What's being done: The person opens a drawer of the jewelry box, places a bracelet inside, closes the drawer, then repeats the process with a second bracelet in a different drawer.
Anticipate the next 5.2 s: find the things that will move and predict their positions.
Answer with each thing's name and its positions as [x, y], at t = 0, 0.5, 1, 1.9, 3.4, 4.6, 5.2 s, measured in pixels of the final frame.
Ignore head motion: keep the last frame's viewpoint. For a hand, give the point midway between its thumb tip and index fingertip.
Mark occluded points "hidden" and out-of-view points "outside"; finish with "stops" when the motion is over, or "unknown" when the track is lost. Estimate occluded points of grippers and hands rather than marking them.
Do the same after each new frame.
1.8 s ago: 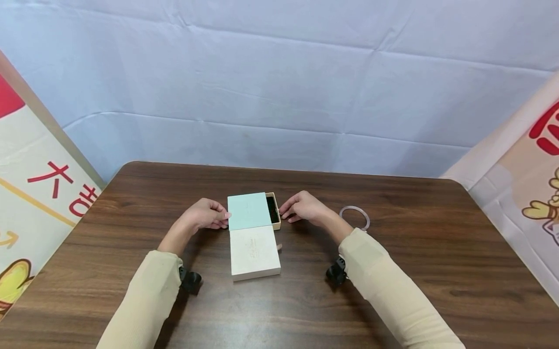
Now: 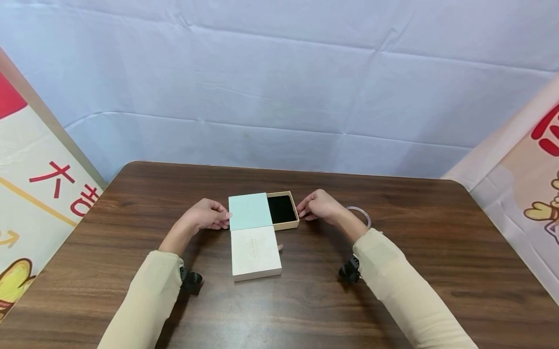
right hand: [309, 210] [310, 209] [310, 210] [313, 211] [317, 210] [317, 209] [323, 200]

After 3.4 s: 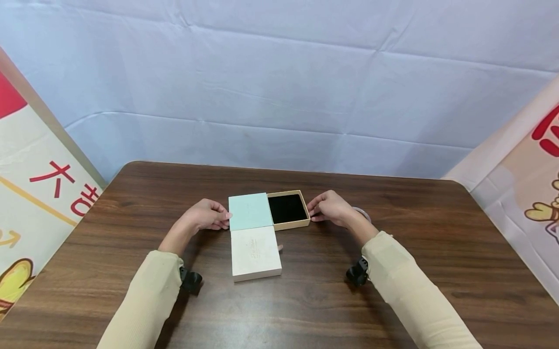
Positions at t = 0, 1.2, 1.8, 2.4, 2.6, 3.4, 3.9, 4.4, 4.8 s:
right hand: [317, 210] [317, 209] [324, 201] [346, 191] [356, 190] [370, 203] [369, 207] [369, 211] [369, 213]

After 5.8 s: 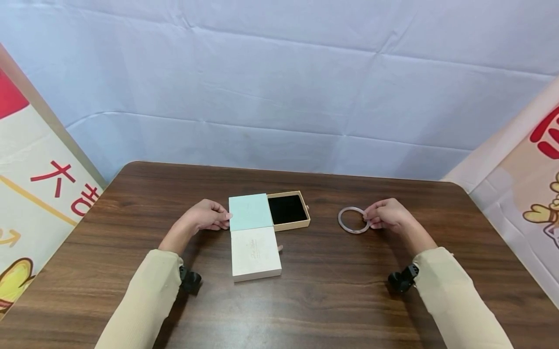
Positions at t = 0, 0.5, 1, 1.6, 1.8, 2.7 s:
pale translucent bangle bracelet: [354, 220] [352, 217] [349, 211] [338, 204] [332, 203] [315, 203]
right hand: [369, 216] [370, 211] [366, 205] [355, 197] [349, 195] [331, 195]

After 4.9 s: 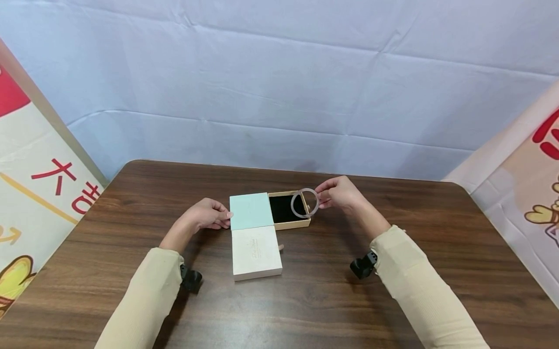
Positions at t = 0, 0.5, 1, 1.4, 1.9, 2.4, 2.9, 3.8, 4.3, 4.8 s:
pale translucent bangle bracelet: [305, 204] [303, 204] [302, 205] [299, 205] [296, 207] [292, 207] stops
right hand: [322, 194] [322, 195] [320, 196] [318, 197] [316, 199] [312, 200] [309, 201] [312, 202] [317, 202] [316, 207]

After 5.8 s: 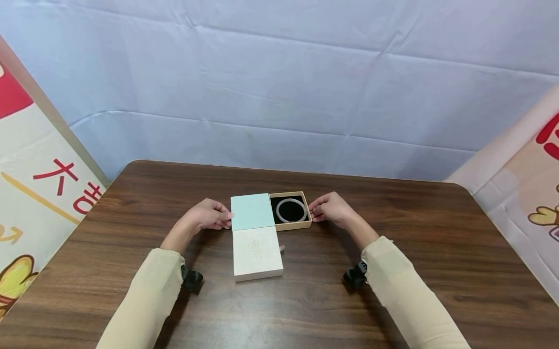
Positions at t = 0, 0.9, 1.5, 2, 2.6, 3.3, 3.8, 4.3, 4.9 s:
right hand: [317, 211] [315, 211] [314, 210] [314, 209] [314, 210] [311, 210] [312, 210] [308, 210] [301, 210]

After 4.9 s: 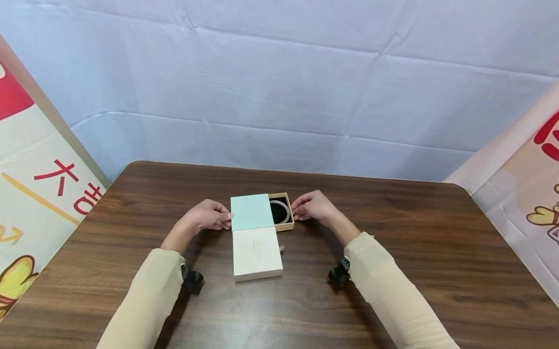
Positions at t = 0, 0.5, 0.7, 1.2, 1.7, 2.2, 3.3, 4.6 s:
right hand: [300, 210] [294, 211] [292, 212] [287, 213] [283, 214] [283, 215] [286, 216] [310, 218]

